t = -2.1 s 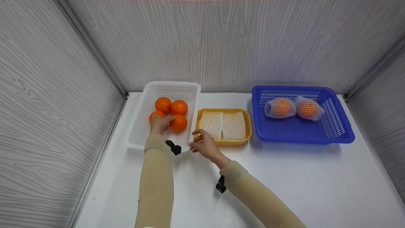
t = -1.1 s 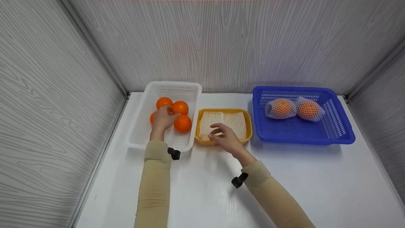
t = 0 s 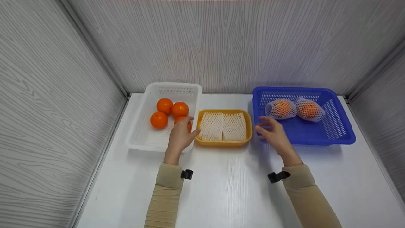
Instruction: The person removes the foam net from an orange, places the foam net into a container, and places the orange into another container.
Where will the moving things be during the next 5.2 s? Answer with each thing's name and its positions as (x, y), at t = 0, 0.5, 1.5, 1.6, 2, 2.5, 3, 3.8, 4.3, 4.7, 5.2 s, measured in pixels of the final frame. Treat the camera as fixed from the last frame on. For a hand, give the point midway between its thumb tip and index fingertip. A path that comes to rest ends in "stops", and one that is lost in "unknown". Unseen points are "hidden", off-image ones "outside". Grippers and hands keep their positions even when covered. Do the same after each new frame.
orange: (282, 108) (282, 108) (282, 108) (282, 108) (282, 108) (278, 109) (277, 110) (284, 122) (286, 124) (285, 126) (288, 116)
white foam net: (280, 109) (280, 109) (280, 109) (280, 109) (280, 109) (275, 110) (273, 110) (282, 121) (285, 123) (284, 124) (286, 114)
left hand: (195, 121) (211, 127) (248, 137) (251, 137) (259, 138) (260, 140) (259, 142) stops
right hand: (254, 119) (272, 113) (278, 101) (277, 101) (277, 101) (275, 102) (272, 104) (285, 111) (290, 114) (289, 117) (289, 104)

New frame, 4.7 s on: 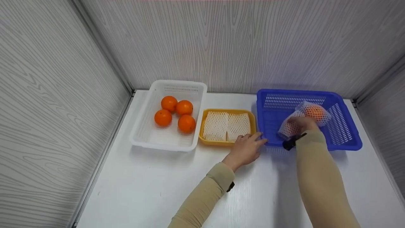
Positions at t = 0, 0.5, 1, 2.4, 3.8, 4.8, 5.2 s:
orange: (290, 128) (294, 118) (290, 111) (261, 130) (236, 161) (232, 167) (232, 171)
white foam net: (289, 127) (292, 116) (289, 110) (259, 130) (236, 161) (232, 167) (232, 168)
left hand: (261, 143) (261, 144) (261, 143) (233, 146) (234, 151) (230, 160) (230, 159)
right hand: (294, 119) (295, 107) (288, 102) (259, 122) (236, 152) (233, 157) (233, 157)

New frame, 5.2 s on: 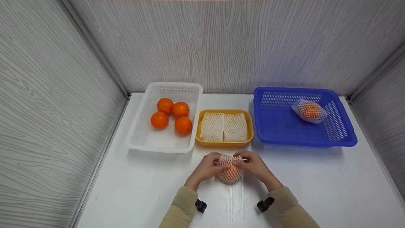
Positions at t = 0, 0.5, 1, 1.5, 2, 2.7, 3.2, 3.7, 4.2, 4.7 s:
white foam net: (230, 168) (230, 171) (230, 171) (229, 171) (229, 170) (229, 164) (229, 162) (229, 158) (231, 155) (232, 152)
right hand: (230, 158) (230, 162) (230, 160) (231, 165) (231, 160) (232, 160) (229, 159) (231, 156) (232, 154) (233, 148)

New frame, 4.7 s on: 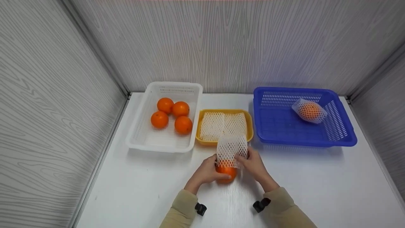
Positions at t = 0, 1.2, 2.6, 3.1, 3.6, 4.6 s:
orange: (226, 172) (226, 172) (226, 172) (224, 169) (217, 154) (175, 126)
white foam net: (232, 151) (231, 122) (233, 124) stops
left hand: (225, 161) (224, 167) (225, 167) (224, 164) (216, 149) (173, 121)
right hand: (233, 148) (237, 119) (223, 126) (225, 122) (222, 125) (200, 136)

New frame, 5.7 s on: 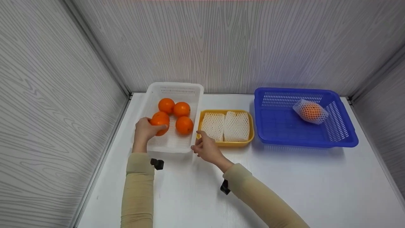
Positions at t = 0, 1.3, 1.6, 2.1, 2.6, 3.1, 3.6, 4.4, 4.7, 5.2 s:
orange: (159, 125) (158, 133) (157, 134) stops
left hand: (156, 120) (157, 125) (156, 126) (152, 122) (158, 113) (175, 112) (193, 114) (228, 129) (237, 135) (250, 141)
right hand: (190, 136) (190, 136) (190, 136) (190, 136) (194, 135) (211, 129) (233, 122) (282, 110) (290, 107) (305, 98)

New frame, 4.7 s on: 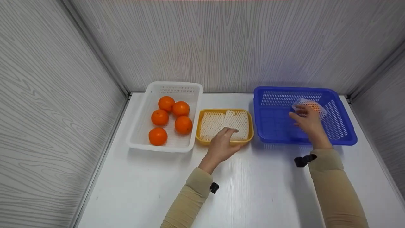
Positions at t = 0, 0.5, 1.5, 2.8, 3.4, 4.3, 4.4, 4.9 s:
orange in white foam net: (311, 109) (311, 109) (308, 110) (302, 118) (299, 124) (299, 122) (299, 120) (293, 111)
left hand: (237, 134) (250, 140) (260, 141) (257, 144) stops
right hand: (289, 106) (304, 97) (301, 100) (302, 112) (300, 118) (297, 114) (296, 111) (290, 102)

